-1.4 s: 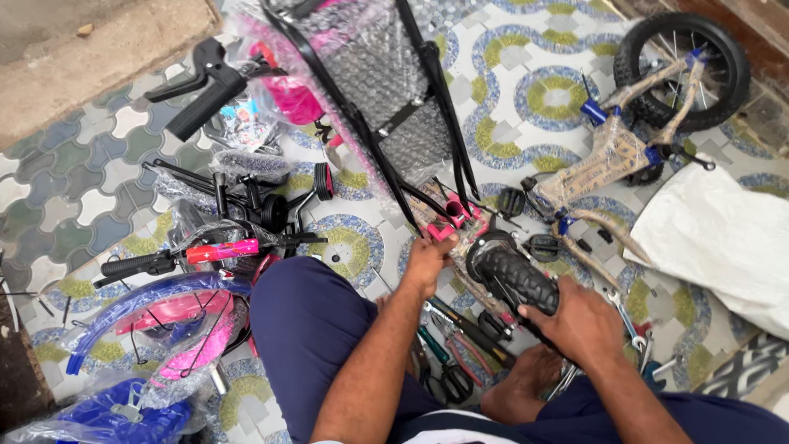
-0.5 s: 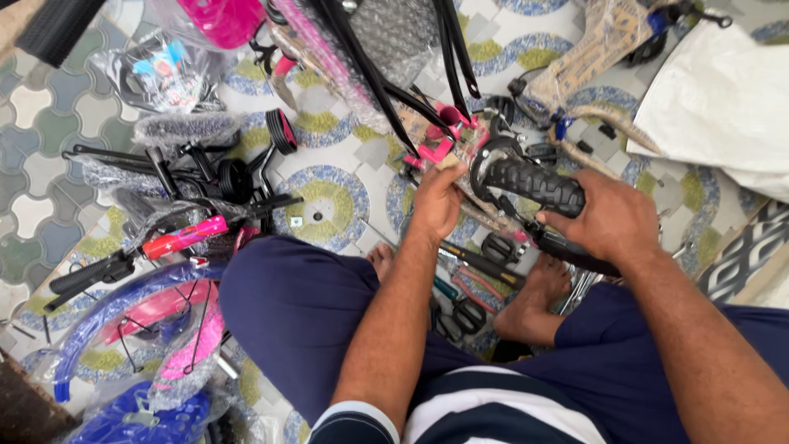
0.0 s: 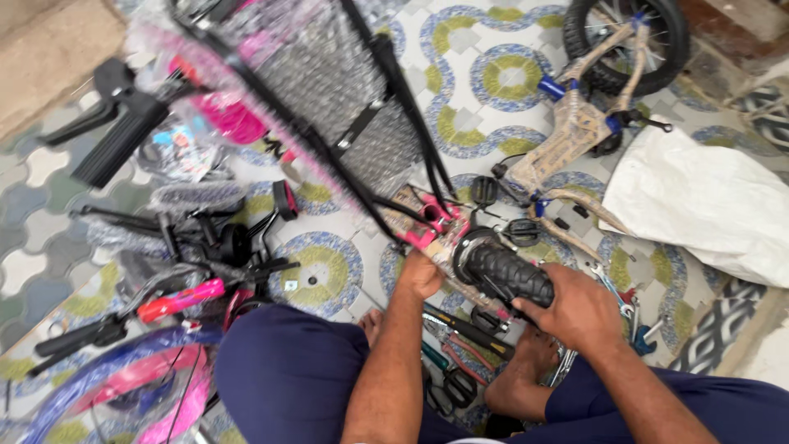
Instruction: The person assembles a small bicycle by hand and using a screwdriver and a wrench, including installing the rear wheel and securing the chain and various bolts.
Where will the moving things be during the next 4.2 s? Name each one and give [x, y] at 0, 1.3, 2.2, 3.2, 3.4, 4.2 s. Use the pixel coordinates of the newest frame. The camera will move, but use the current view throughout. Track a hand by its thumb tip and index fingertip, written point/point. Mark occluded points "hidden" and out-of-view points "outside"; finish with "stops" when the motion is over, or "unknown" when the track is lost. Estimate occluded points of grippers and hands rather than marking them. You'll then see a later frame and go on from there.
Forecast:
pink children's bicycle with black rack: [434, 216] [433, 234] [434, 218] [434, 218] [434, 218] [429, 208]
small silver wrench: hidden hidden hidden [450, 352] [453, 322] [432, 257]
left hand: [443, 234]/[451, 224] [440, 255]/[444, 248] [430, 288]/[410, 262] [432, 282]/[416, 268] [430, 296]/[426, 288] [435, 264]/[434, 249]
right hand: [516, 303]/[542, 270] [454, 378]/[439, 370] [424, 370]/[424, 358] [453, 364]/[450, 363] [458, 343]/[447, 336] [464, 249]/[465, 215]

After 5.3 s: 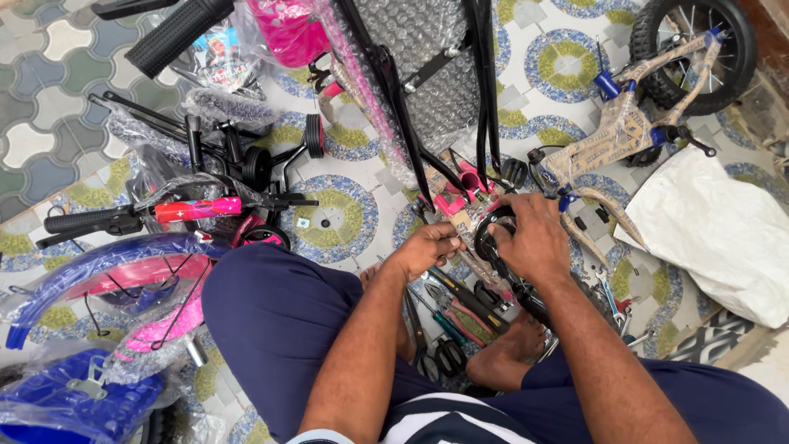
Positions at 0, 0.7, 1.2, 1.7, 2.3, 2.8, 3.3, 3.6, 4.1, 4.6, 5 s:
small silver wrench: [454, 242] [426, 211] [434, 230] [455, 246] [459, 251] [456, 251] [454, 250] [452, 250] [430, 229] [452, 245] hidden
left hand: [459, 242]/[462, 246] [433, 213]/[438, 210] [439, 234]/[443, 221] [462, 243]/[466, 235] [460, 245]/[462, 234] [471, 254]/[476, 242] [460, 259]/[468, 249] [462, 251]/[464, 255] [428, 236]/[430, 226] [454, 249]/[457, 237] [461, 243]/[465, 238]

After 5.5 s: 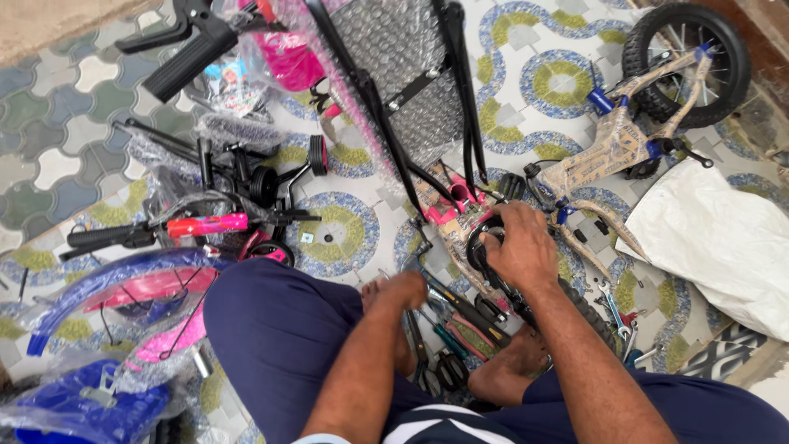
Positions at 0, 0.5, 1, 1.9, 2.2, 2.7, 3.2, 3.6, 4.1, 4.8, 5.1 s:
left hand: [419, 285]/[416, 281] [460, 229]/[463, 216] [470, 230]/[475, 217] [464, 221]/[472, 221] [465, 228]/[472, 219] [468, 220]/[474, 219] stops
right hand: [486, 239]/[497, 209] [483, 225]/[508, 200] [483, 227]/[509, 193] [485, 226]/[510, 197] [484, 225]/[512, 194] [485, 225]/[512, 195] [486, 225]/[512, 195] [485, 226]/[511, 195] [485, 226]/[511, 195] [485, 227]/[511, 199] [488, 237]/[482, 206]

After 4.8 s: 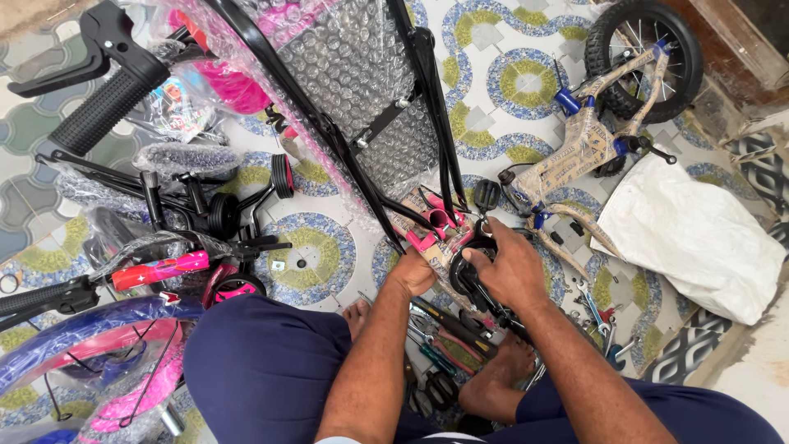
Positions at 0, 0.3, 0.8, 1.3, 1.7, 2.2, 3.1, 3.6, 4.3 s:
black brake caliper: [475, 243] [462, 257] [460, 266] [465, 262] [478, 250] [478, 245] [480, 241] [480, 241] [487, 239]
left hand: [450, 242]/[458, 231] [446, 238]/[455, 231] [418, 248]/[429, 250] [452, 270]/[454, 250] [452, 266]/[462, 251] [453, 264]/[459, 251] [467, 270]/[459, 267] [411, 286]/[408, 287] [437, 304]/[432, 303]
right hand: [468, 252]/[492, 219] [472, 265]/[463, 233] [471, 265]/[459, 249] [476, 268]/[465, 249] [485, 255]/[483, 230] [480, 218]/[486, 227] [473, 219]/[479, 233] [488, 236]/[478, 222] [500, 234]/[491, 228]

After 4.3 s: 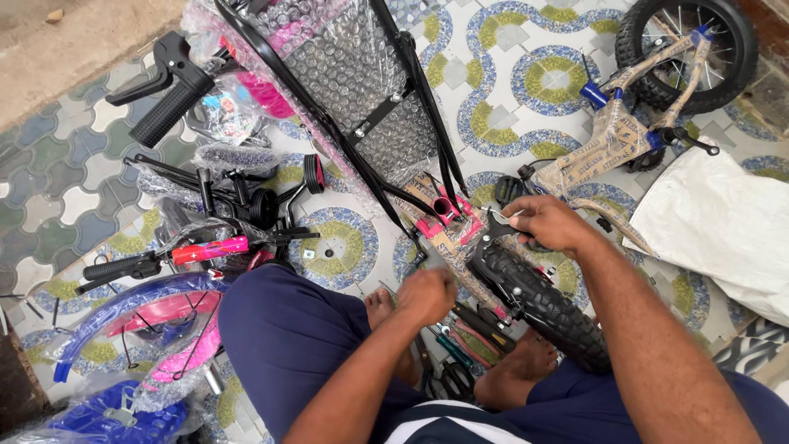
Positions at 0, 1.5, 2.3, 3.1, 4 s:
green-handled screwdriver: [443, 340] [443, 340] [443, 340] hidden [532, 121]
black brake caliper: [499, 227] [543, 224] [497, 233] [510, 235] [513, 232]
left hand: [450, 287]/[448, 287] [513, 211]/[495, 208] [493, 248]/[476, 226] [497, 237]/[500, 244] [514, 241]/[510, 246]
right hand: [512, 221]/[505, 216] [518, 206]/[515, 209] [474, 333]/[474, 327] [475, 370]/[464, 347] [564, 75]/[556, 58]

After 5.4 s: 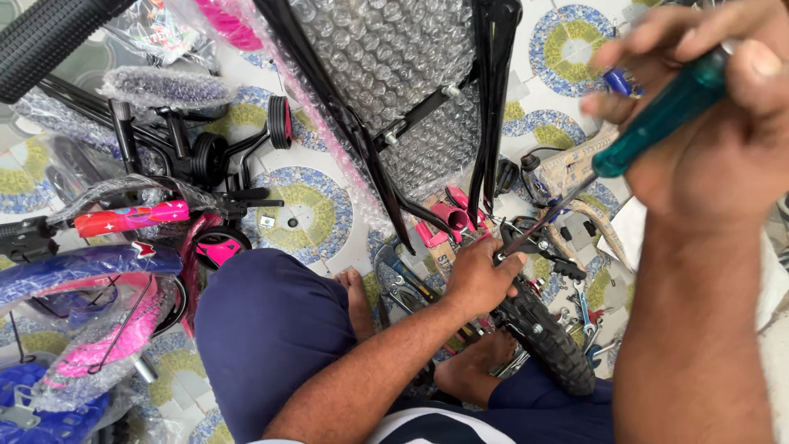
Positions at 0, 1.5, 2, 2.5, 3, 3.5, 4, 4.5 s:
pink children's bicycle with black rack: [457, 221] [460, 224] [460, 224] [458, 220] [449, 210] stops
green-handled screwdriver: [604, 168] [573, 177] [558, 189] [561, 203] [640, 237] hidden hidden hidden
black brake caliper: [528, 247] [527, 247] [528, 246] [529, 246] [525, 242] [546, 260] [571, 259] [592, 268]
left hand: [522, 257]/[508, 256] [523, 258]/[516, 260] [525, 256]/[517, 260] [523, 254]/[516, 260] [521, 247]/[512, 261] [529, 281]/[528, 238] [569, 262]/[565, 246] [574, 284]/[608, 252]
right hand: [699, 57]/[657, 63] [664, 87]/[617, 103] [661, 118]/[626, 127] [660, 92]/[631, 95] [767, 157]/[725, 161] [423, 393]/[426, 370] [379, 326]/[375, 315] [386, 299]/[386, 288]

